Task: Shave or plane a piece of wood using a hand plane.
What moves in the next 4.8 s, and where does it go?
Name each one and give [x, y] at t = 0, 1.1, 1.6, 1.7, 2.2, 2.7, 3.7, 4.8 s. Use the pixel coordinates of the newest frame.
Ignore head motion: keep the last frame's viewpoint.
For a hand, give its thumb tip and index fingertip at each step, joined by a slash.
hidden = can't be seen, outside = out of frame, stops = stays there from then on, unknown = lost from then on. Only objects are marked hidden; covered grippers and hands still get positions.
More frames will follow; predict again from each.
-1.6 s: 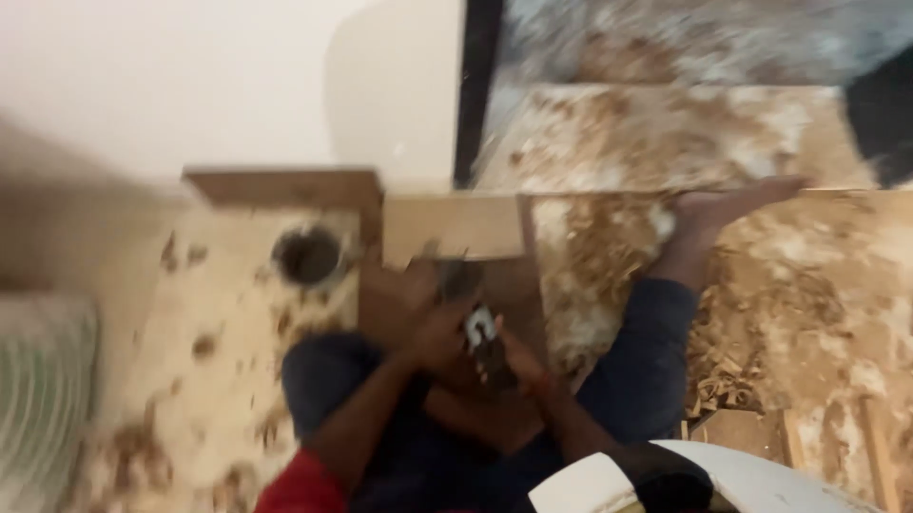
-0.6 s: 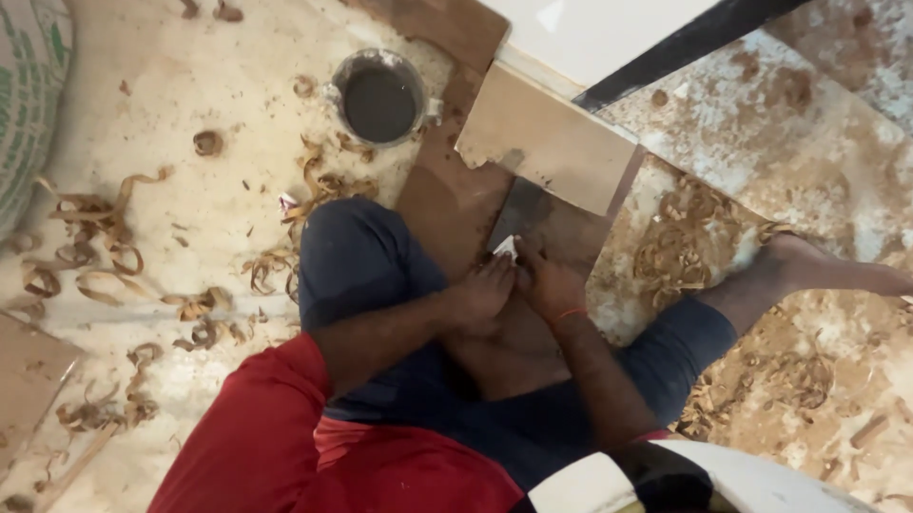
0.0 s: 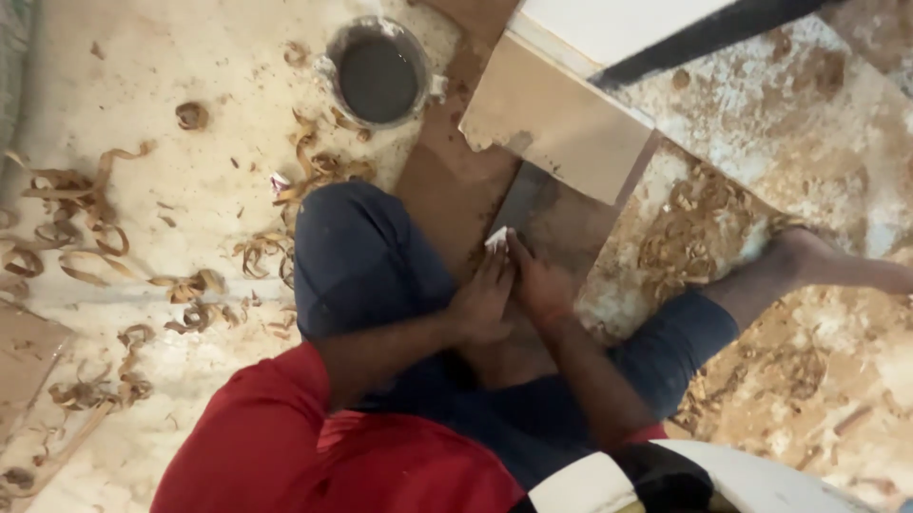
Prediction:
metal plane blade: [502, 247] [523, 170] [535, 162] [527, 173] [518, 202] [519, 227] [510, 249] [523, 198]
left hand: [512, 307]/[515, 244] [535, 248]/[530, 183] [544, 236]/[541, 173] [534, 244]/[532, 184] [524, 271]/[525, 211] [527, 288]/[532, 221] [518, 318]/[523, 246] [531, 274]/[524, 204]
right hand: [522, 260]/[514, 231] [532, 194]/[528, 168] [540, 193]/[538, 167] [534, 206]/[531, 176] [527, 234]/[526, 201] [530, 252]/[532, 222] [530, 261]/[528, 227] [531, 229]/[529, 200]

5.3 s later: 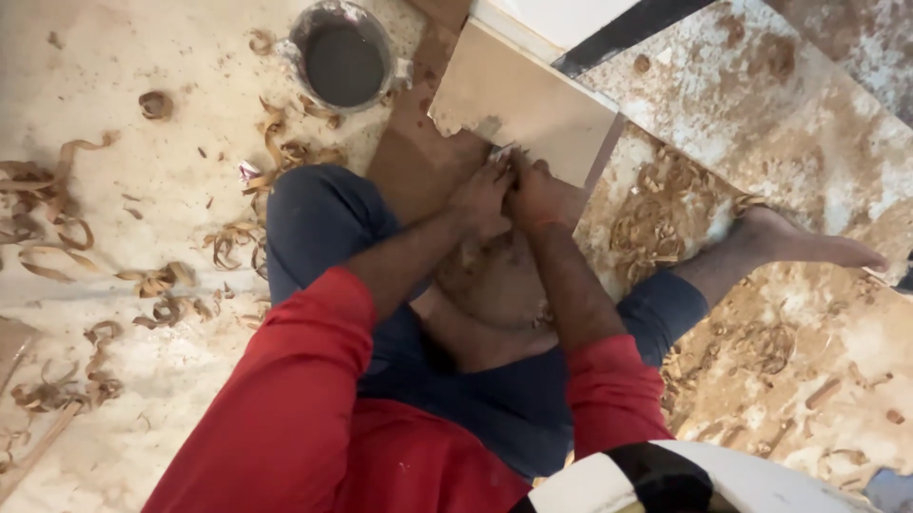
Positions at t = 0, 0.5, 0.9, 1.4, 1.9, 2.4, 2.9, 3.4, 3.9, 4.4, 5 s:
metal plane blade: [506, 158] [502, 158] [498, 155] [513, 148] [514, 165] [514, 165] [511, 175] [512, 185] [508, 187] [509, 194] [496, 220]
left hand: [505, 227]/[507, 169] [503, 226]/[505, 166] [500, 229]/[502, 173] [507, 220]/[516, 159] [514, 237]/[522, 173] [504, 233]/[518, 173] [500, 258]/[510, 193] [505, 261]/[516, 196] [506, 259]/[511, 194] [510, 268]/[513, 200] [503, 287]/[504, 215]
right hand: [508, 192]/[507, 158] [505, 192]/[506, 155] [506, 192]/[504, 157] [519, 183]/[516, 146] [523, 198]/[523, 157] [513, 203]/[516, 170] [509, 213]/[514, 180] [514, 228]/[517, 187] [513, 221]/[512, 189] [517, 220]/[516, 189] [510, 240]/[508, 203]

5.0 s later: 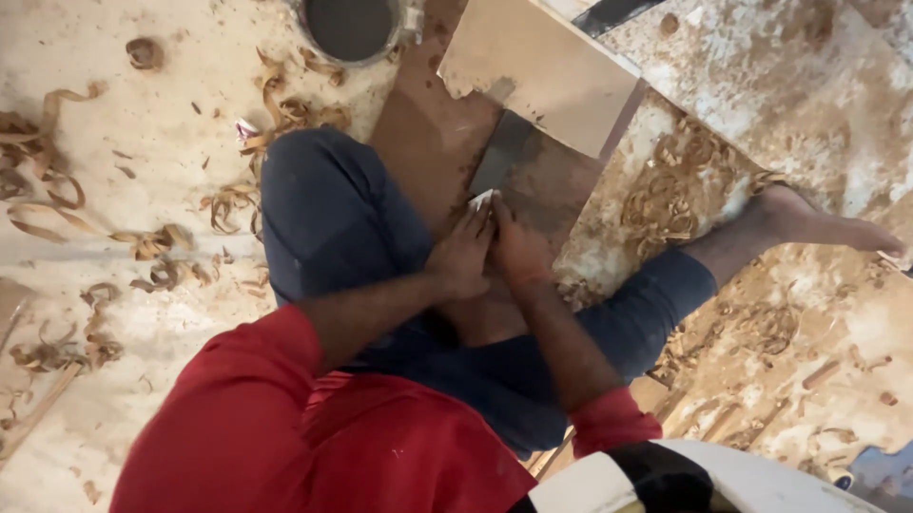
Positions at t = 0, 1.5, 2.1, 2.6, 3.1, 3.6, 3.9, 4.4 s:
metal plane blade: [486, 205] [498, 199] [517, 155] [515, 153] [520, 149] [518, 152] [509, 169] [524, 152]
left hand: [492, 273]/[495, 201] [502, 263]/[506, 201] [522, 226]/[527, 170] [520, 218]/[527, 165] [529, 215]/[529, 159] [526, 224]/[524, 166] [527, 241]/[520, 183] [535, 229]/[528, 161]
right hand: [500, 226]/[499, 188] [512, 218]/[510, 188] [530, 183]/[524, 153] [527, 181]/[522, 154] [531, 176]/[523, 144] [524, 183]/[517, 159] [526, 199]/[516, 163] [532, 180]/[527, 151]

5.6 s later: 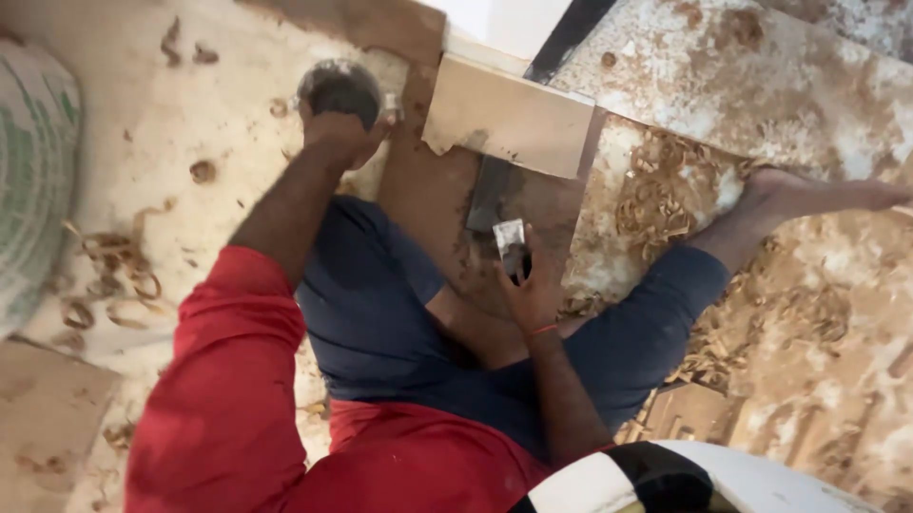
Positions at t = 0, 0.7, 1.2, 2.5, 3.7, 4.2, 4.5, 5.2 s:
metal plane blade: [512, 249] [486, 234] [480, 243] [477, 223] [481, 198] [491, 226] [486, 226] [538, 260]
left hand: [391, 115]/[350, 119] [460, 259]/[483, 223] [468, 209]/[471, 204] [479, 273]/[485, 219] [487, 258]/[489, 200] [496, 286]/[490, 223] [498, 281]/[495, 220] [476, 228]/[463, 190]
right hand: [497, 262]/[531, 225] [478, 249]/[498, 214] [484, 267]/[502, 224] [487, 244]/[485, 215] [479, 235]/[480, 206] [487, 261]/[490, 235] [486, 250]/[486, 227] [526, 265]/[544, 250]

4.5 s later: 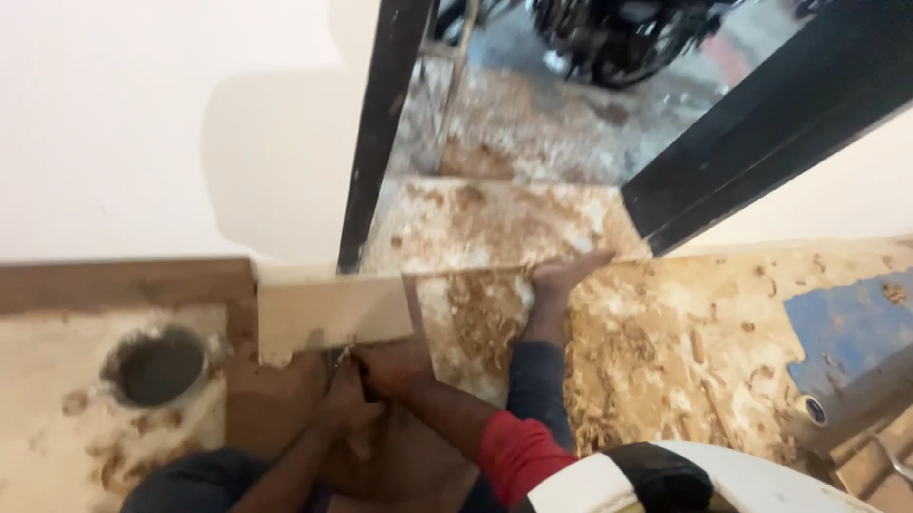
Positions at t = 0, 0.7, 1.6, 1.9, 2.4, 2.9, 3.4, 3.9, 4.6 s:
metal plane blade: [357, 365] [414, 368] [409, 365] [410, 368] [406, 370] [371, 378] [350, 355] [353, 353] [351, 367]
dark gray sharpening stone: [337, 366] [332, 348] [334, 354] [336, 355] [340, 349] [335, 349] [308, 371] stops
left hand: [391, 404]/[363, 357] [352, 374]/[325, 349] [325, 376]/[313, 364] [337, 385]/[312, 365] [344, 387]/[319, 350] [343, 397]/[323, 356] [386, 395]/[363, 353] [382, 391]/[364, 351] [392, 419]/[359, 365]
right hand: [365, 383]/[356, 365] [406, 377]/[414, 358] [403, 378]/[410, 352] [404, 380]/[411, 352] [402, 383]/[409, 353] [372, 392]/[371, 364] [358, 365]/[350, 354] [357, 375]/[349, 356] [359, 373]/[345, 357]

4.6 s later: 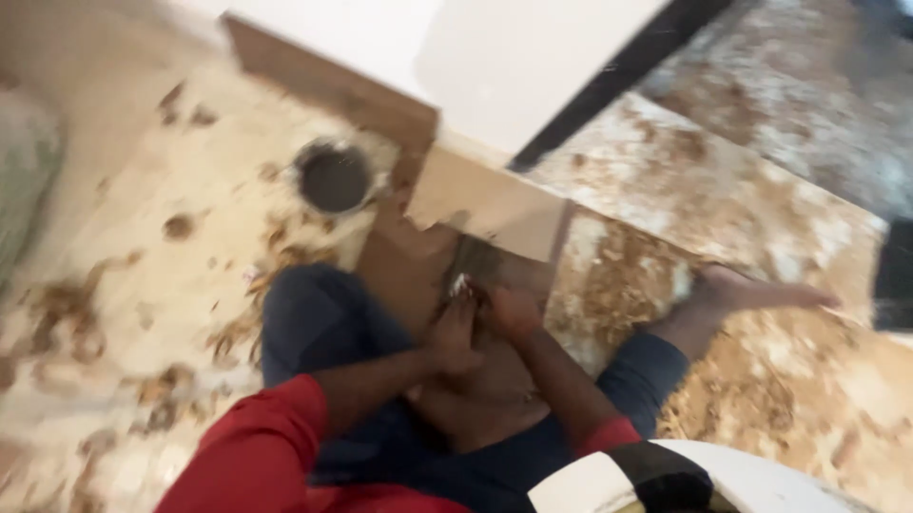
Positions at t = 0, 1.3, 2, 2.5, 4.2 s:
metal plane blade: [465, 289] [448, 296] [458, 280] [452, 281] [431, 324]
left hand: [478, 352]/[471, 290] [470, 336]/[466, 290] [477, 339]/[463, 287] [467, 333]/[461, 287] [432, 370]/[440, 346]
right hand: [472, 299]/[466, 278] [458, 318]/[456, 285] [467, 320]/[464, 289] [457, 304]/[454, 280] [474, 335]/[474, 315]

